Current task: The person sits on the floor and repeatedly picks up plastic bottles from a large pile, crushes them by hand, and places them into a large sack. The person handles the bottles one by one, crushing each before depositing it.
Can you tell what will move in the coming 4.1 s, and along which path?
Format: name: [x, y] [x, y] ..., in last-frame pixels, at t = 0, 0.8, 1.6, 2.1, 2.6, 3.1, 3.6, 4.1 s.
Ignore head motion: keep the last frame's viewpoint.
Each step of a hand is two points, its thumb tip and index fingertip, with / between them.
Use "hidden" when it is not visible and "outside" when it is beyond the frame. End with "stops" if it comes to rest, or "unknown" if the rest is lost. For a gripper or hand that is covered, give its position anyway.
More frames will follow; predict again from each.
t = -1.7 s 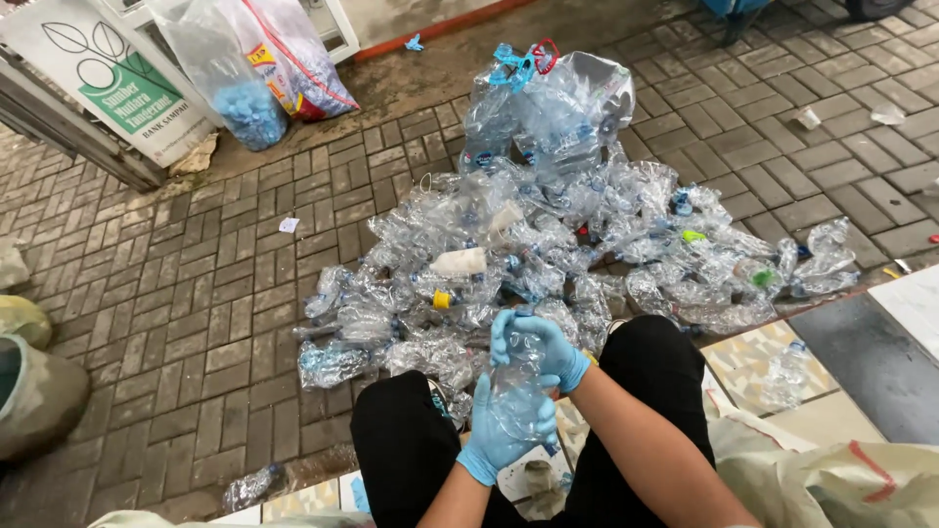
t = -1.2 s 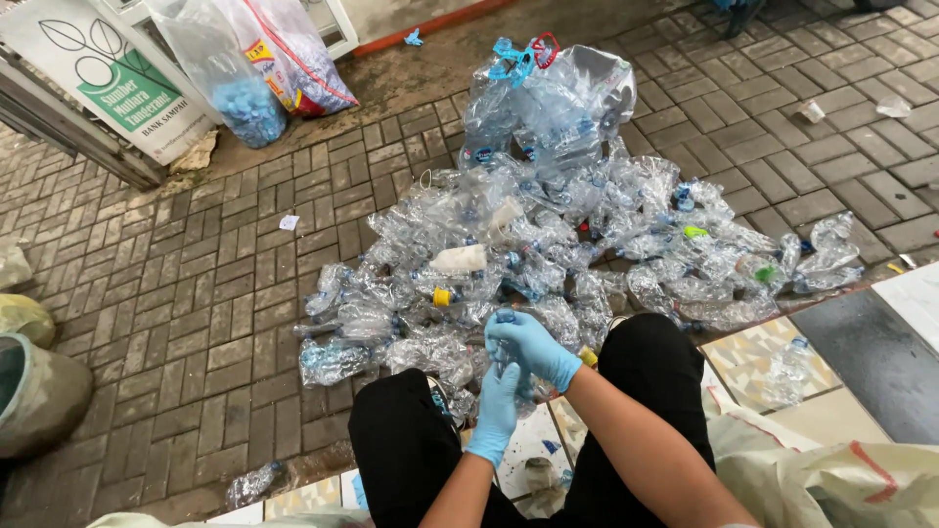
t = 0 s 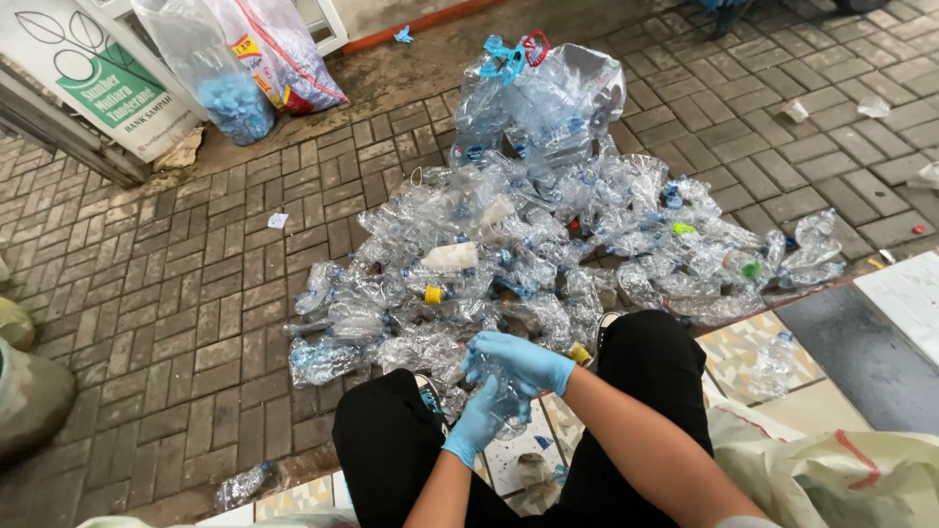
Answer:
clear plastic bottle: [499, 393] [506, 380] [509, 395] [515, 387] [498, 371] [497, 374] [519, 382] [538, 379]
small clear plastic scrap: hidden hidden hidden hidden hidden hidden [752, 470] outside
left hand: [493, 373]/[524, 388] [510, 378]/[509, 367] [487, 376]/[526, 417] [494, 376]/[531, 382] [491, 363]/[505, 379] [486, 368]/[488, 344] [515, 380]/[516, 373] [521, 385]/[522, 387]
right hand: [478, 347]/[469, 357] [481, 325]/[482, 344] [510, 318]/[466, 323] [486, 324]/[486, 347] [482, 319]/[483, 338] [476, 329]/[480, 346] [702, 445]/[698, 443] outside

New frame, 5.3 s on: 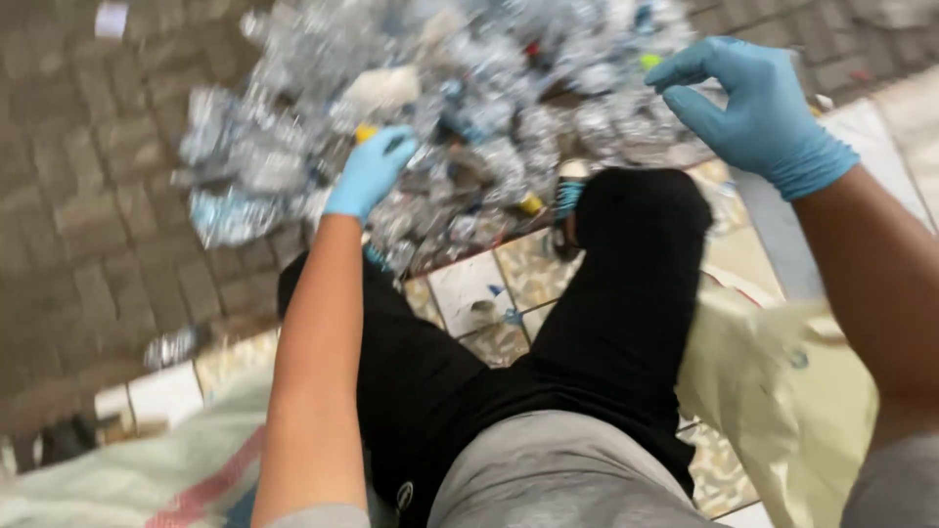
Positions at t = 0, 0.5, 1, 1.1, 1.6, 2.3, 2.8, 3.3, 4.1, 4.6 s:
clear plastic bottle with blue neck: hidden hidden [410, 157] [412, 156] [438, 225] [443, 228] [467, 318] [476, 285] [467, 265] [462, 262]
left hand: [410, 147]/[408, 133] [373, 169]/[360, 161] [378, 188]/[366, 165] [378, 190]/[367, 168] [401, 194]/[385, 177] [460, 265]/[406, 199] [454, 307]/[514, 313] [467, 264]/[489, 264] [465, 266]/[467, 249] [485, 278]/[472, 267]
right hand: [677, 95]/[662, 76] [472, 160]/[480, 158] [424, 188]/[441, 156] [425, 190]/[435, 163] [446, 220]/[455, 208] [445, 178]/[441, 176] [472, 279]/[446, 275] [459, 220]/[457, 230] [431, 223]/[440, 222] [427, 228]/[443, 222]

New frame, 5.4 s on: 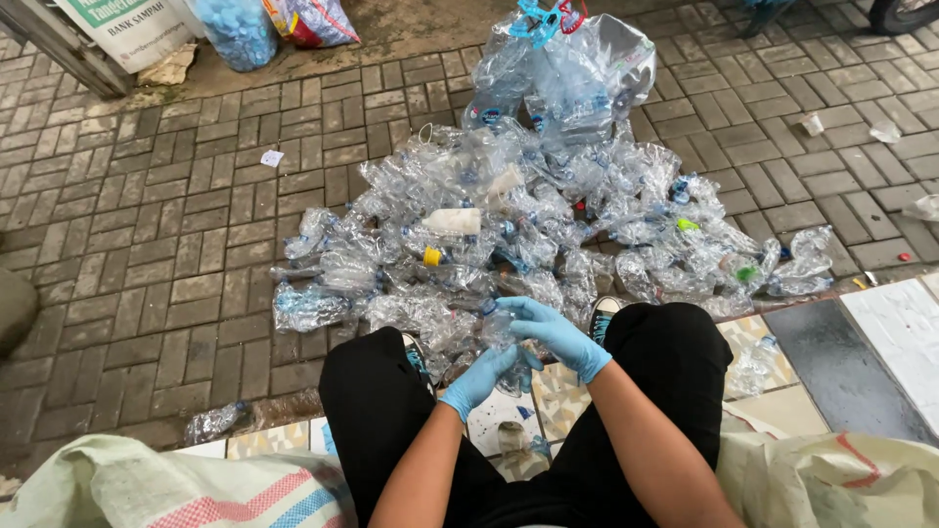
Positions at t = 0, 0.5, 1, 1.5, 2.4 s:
left hand: [516, 347]/[530, 354] [534, 364]/[534, 354] [535, 364]/[529, 349] [533, 364]/[528, 350] [523, 347]/[502, 342]
right hand: [514, 324]/[500, 306] [504, 346]/[495, 314] [499, 349]/[493, 322] [498, 349]/[494, 321] [494, 326]/[508, 311]

